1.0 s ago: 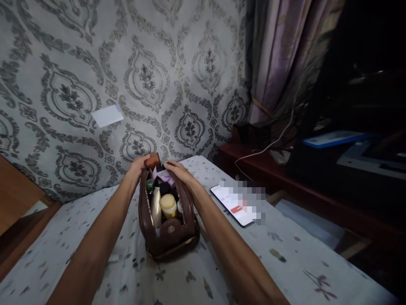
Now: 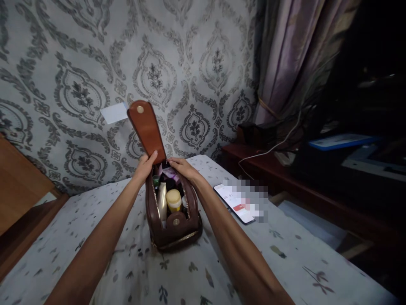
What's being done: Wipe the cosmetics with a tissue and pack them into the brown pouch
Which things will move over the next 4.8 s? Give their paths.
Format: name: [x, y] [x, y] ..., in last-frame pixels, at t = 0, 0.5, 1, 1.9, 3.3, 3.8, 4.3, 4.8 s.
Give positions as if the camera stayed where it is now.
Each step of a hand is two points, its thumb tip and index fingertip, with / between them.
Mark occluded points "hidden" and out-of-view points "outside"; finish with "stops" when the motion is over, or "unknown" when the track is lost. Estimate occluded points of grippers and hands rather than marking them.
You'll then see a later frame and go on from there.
brown leather pouch: [173, 208] [172, 208] [169, 211] [167, 212] [166, 208] [167, 202] stops
left hand: [158, 150]/[160, 152] [163, 168]/[167, 160] [159, 178]/[163, 171] [162, 210]/[159, 186] unknown
right hand: [167, 162]/[163, 160] [167, 167]/[162, 166] [178, 180]/[170, 176] [179, 202]/[177, 187] [163, 222]/[171, 194] [165, 219]/[172, 194] stops

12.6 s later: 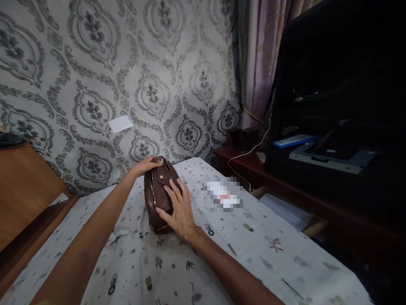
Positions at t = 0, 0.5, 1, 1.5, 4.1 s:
left hand: [164, 164]/[162, 164] [167, 156]/[162, 160] [163, 160]/[159, 161] [155, 160]/[153, 164] [125, 151]/[129, 142]

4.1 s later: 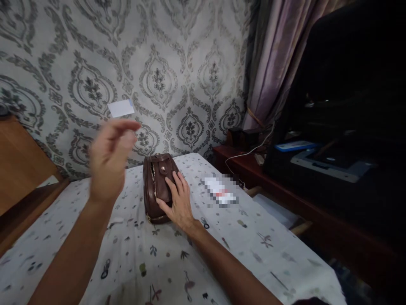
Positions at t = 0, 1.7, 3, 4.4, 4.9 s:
left hand: [134, 135]/[138, 126] [168, 153]/[165, 155] unknown
right hand: [159, 198]/[165, 179] [158, 199]/[164, 179] [160, 198]/[153, 184] [154, 200]/[152, 186] [146, 187]/[152, 168]

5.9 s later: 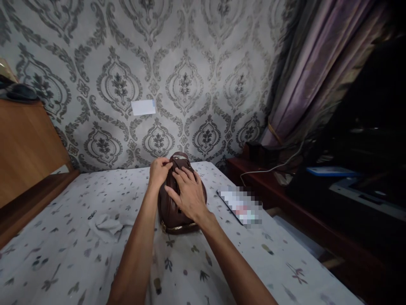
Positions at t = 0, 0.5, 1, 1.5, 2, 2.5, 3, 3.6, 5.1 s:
left hand: [172, 163]/[172, 164] [172, 164]/[172, 167] [179, 164]/[180, 161] [191, 166]/[189, 166] [190, 161]/[186, 163] [191, 164]/[188, 168] [175, 166]/[176, 164] [171, 162]/[170, 165] [180, 169]/[181, 165]
right hand: [166, 185]/[170, 173] [168, 188]/[172, 171] [177, 203]/[181, 186] [176, 204]/[181, 187] [176, 205]/[181, 187] [176, 205]/[180, 187] [179, 205]/[178, 187] [178, 206]/[173, 192] [178, 206]/[181, 189]

